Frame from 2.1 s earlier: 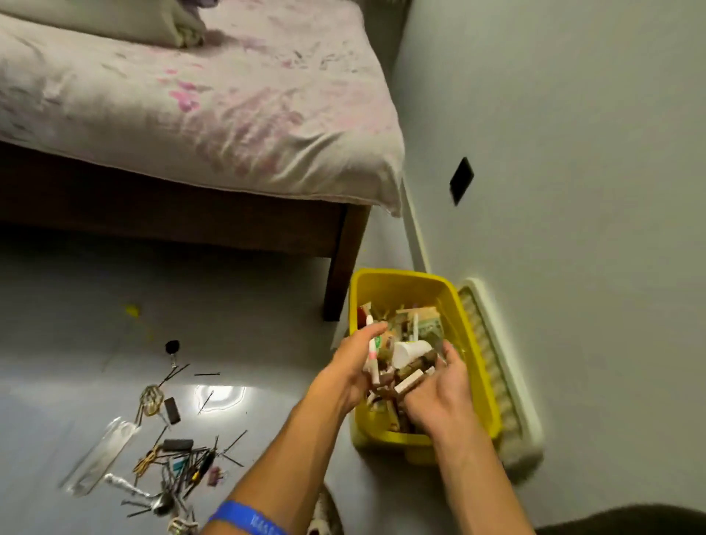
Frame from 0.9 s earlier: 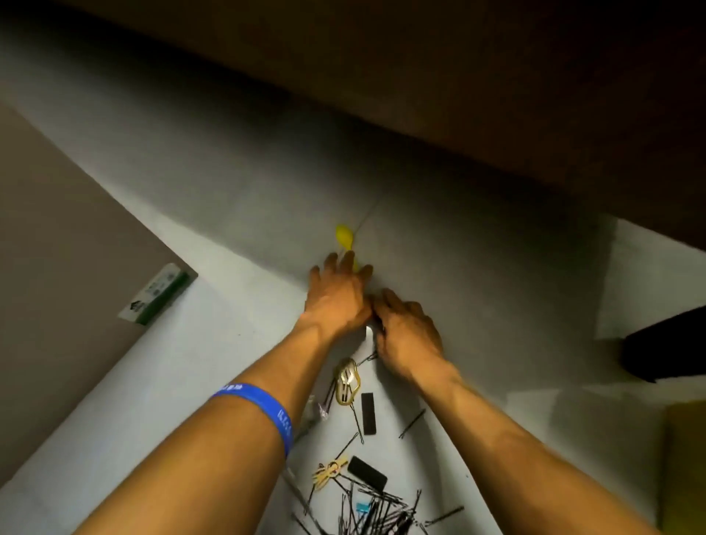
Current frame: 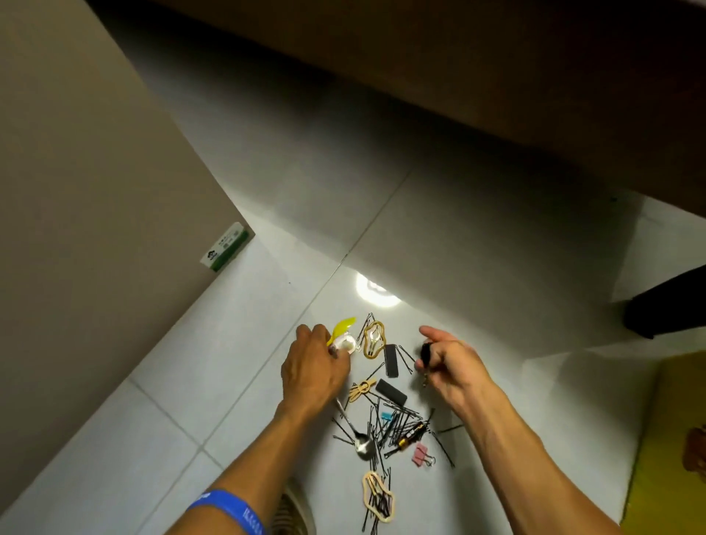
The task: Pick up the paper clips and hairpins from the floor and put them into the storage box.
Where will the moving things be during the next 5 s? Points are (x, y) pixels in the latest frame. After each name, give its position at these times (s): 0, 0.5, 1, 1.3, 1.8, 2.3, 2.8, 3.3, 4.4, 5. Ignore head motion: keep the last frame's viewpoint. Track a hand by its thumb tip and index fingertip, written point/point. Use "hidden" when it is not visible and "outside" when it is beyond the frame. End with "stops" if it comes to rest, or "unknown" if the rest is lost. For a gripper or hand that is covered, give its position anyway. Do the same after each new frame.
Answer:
yellow plastic spoon: (342, 329) (352, 343) (356, 336) (350, 306) (385, 320) (320, 391) (339, 375) (509, 358) hidden hidden
clear plastic packet: (345, 344) (355, 358) (360, 357) (370, 351) (387, 341) (328, 408) (346, 399) hidden hidden hidden
gold wavy hair clip: (373, 339) (373, 339) (373, 339) (373, 339) (387, 351) (418, 371) (471, 407) (561, 466) hidden hidden
narrow black rectangular clip: (390, 361) (387, 357) (397, 363) (441, 354) hidden hidden hidden (635, 484) hidden hidden
wide black rectangular clip: (390, 393) (390, 393) (390, 393) (390, 393) (383, 395) (375, 396) (374, 392) (579, 408) hidden hidden
metal spoon: (360, 440) (360, 440) (360, 440) (360, 440) (360, 440) (360, 440) (379, 449) outside hidden hidden
bunch of black hairpins and clips: (399, 432) (399, 432) (399, 432) (399, 432) (399, 432) (399, 432) (399, 432) hidden hidden (408, 415)
left hand: (348, 350)/(332, 345) (354, 374)/(337, 360) (357, 378)/(346, 365) (354, 333)/(348, 327) (389, 358)/(379, 354) (333, 415)/(335, 419) (361, 398)/(372, 405) (558, 412)/(568, 446) (434, 466)/(436, 456) (397, 414)/(393, 396)
right hand: (428, 371)/(413, 338) (384, 358)/(395, 351) (394, 367)/(401, 361) (433, 354)/(424, 345) (409, 391)/(416, 399) (362, 429)/(390, 400) (371, 401)/(371, 407) (572, 441)/(577, 472) (513, 473)/(502, 457) (405, 422)/(408, 404)

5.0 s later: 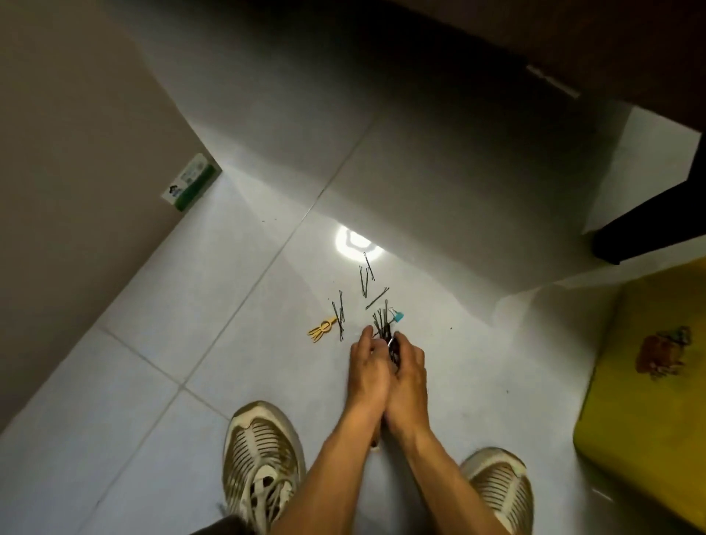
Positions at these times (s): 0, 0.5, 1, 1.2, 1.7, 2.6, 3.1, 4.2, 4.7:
yellow rabbit-shaped hair clip: (322, 329) (322, 329) (322, 329) (322, 329) (322, 329) (322, 329) (322, 329) (387, 368) (380, 351)
beige cloud-shaped hair clip: (365, 432) (365, 432) (365, 432) (365, 432) (365, 432) (365, 432) (379, 391) (383, 353) (380, 346)
bunch of black hairpins and clips: (388, 344) (414, 357) outside outside hidden hidden hidden hidden hidden
left hand: (377, 343)/(373, 328) (400, 348)/(418, 340) outside outside (502, 338)/(512, 331) (344, 407)/(326, 385) (370, 413)/(363, 383) (364, 374)/(364, 339) (382, 373)/(392, 356)
right hand: (385, 349)/(388, 334) (419, 345)/(407, 336) outside outside (555, 366)/(531, 343) (405, 329)/(399, 311) (389, 412)/(389, 382) (388, 376)/(400, 343) (376, 363)/(376, 356)

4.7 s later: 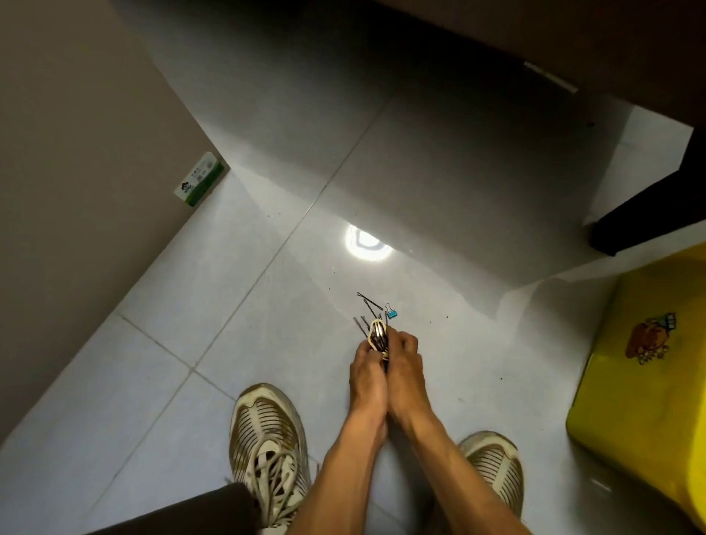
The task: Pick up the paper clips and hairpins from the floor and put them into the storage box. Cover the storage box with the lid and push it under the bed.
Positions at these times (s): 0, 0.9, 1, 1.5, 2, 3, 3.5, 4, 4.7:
beige cloud-shaped hair clip: (377, 333) (433, 333) (490, 339) outside outside hidden hidden hidden hidden
small bundle of black hairpins: (378, 339) (378, 339) (378, 339) (378, 339) (378, 339) (372, 324) (369, 323) (358, 340) (318, 350)
blue binder clip: (390, 312) (390, 312) (390, 312) (390, 312) (390, 312) (384, 315) (377, 264) stops
left hand: (379, 358)/(389, 342) (385, 322)/(397, 337) (402, 314)/(415, 327) (582, 369)/(600, 381) (395, 353)/(400, 353) (362, 344)/(359, 314) (330, 346)/(339, 329) (338, 318)/(372, 323) (311, 321)/(327, 322)
right hand: (373, 348)/(374, 342) (406, 338)/(394, 343) (451, 337)/(440, 343) outside (550, 362)/(527, 350) (379, 340)/(389, 315) (390, 346)/(382, 339) (360, 342)/(361, 352) (371, 300)/(373, 299)

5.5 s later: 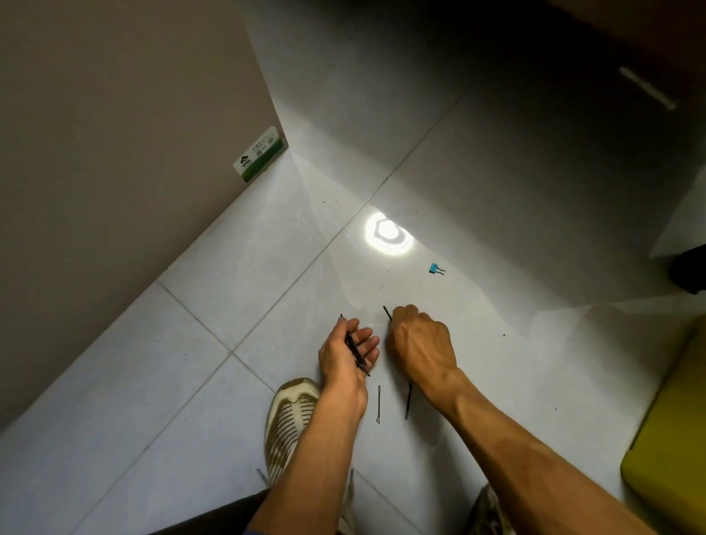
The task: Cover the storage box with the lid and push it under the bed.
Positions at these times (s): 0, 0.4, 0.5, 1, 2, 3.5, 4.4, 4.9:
yellow storage box: (673, 430) (673, 430) (673, 430) (673, 430) (673, 430) (673, 430) (570, 309) (474, 232)
small bundle of black hairpins: (355, 350) (388, 394) (384, 414) (357, 419) (398, 420) hidden hidden hidden
left hand: (346, 320)/(364, 325) (367, 340)/(390, 348) (364, 348)/(383, 356) (341, 350)/(358, 356) (372, 345)/(397, 353) outside outside (697, 510)/(668, 472)
right hand: (399, 327)/(400, 328) (427, 368)/(425, 370) (440, 387)/(445, 388) (386, 400)/(417, 392) (402, 371)/(403, 385) outside outside outside

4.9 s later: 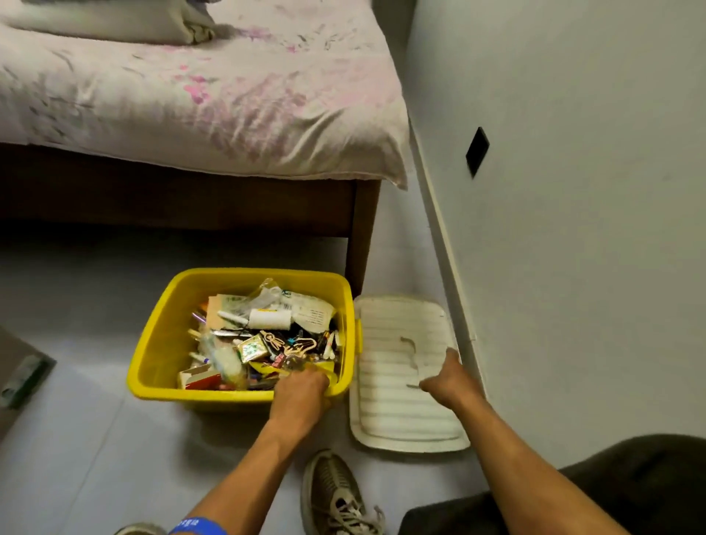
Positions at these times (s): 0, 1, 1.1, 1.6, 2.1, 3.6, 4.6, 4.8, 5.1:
yellow storage box: (245, 336) (240, 325) (235, 409) stops
white ribbed lid with yellow handle: (408, 373) (404, 361) (407, 361) (390, 334) (231, 306) (226, 334) stops
left hand: (335, 396)/(322, 389) (301, 361)/(289, 357) (297, 363)/(288, 357) (259, 384)/(258, 379) (173, 332)/(139, 327) (119, 372)/(95, 373) (229, 371)/(211, 336) (218, 371)/(202, 342) (150, 417)/(94, 419)
right hand: (424, 382)/(447, 349) (381, 431)/(368, 423) (384, 427)/(372, 416) (432, 287)/(417, 281) (321, 154)/(305, 150) (208, 369)/(192, 339) (306, 327)/(321, 318) (311, 333)/(323, 322) (318, 360)/(331, 339)

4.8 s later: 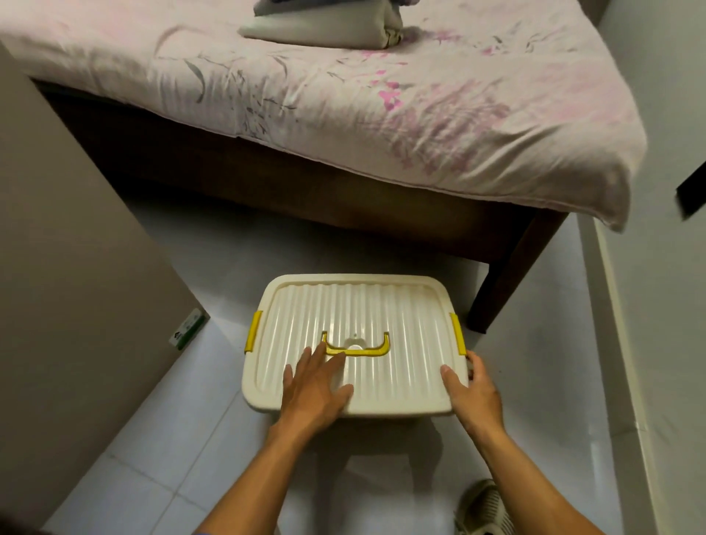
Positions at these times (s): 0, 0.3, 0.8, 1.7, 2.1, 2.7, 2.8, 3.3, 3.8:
yellow storage box: (355, 420) (355, 420) (355, 420) (366, 332) (383, 294) (391, 279) (391, 278) (390, 274) (393, 266)
white ribbed lid with yellow handle: (355, 344) (355, 344) (355, 344) (375, 278) (391, 260) (397, 251) (398, 250) stops
left hand: (347, 379)/(336, 344) (286, 406)/(243, 391) (335, 442)/(282, 394) (337, 342)/(301, 303) (346, 305)/(330, 261) (354, 300)/(353, 252) (360, 302)/(361, 254) (367, 298)/(364, 250) (368, 291)/(369, 245)
right hand: (445, 365)/(457, 356) (449, 399)/(465, 380) (393, 452)/(417, 392) (368, 353)/(424, 335) (395, 318)/(432, 292) (416, 318)/(437, 273) (415, 317)/(433, 270) (403, 313)/(426, 269) (403, 301)/(426, 261)

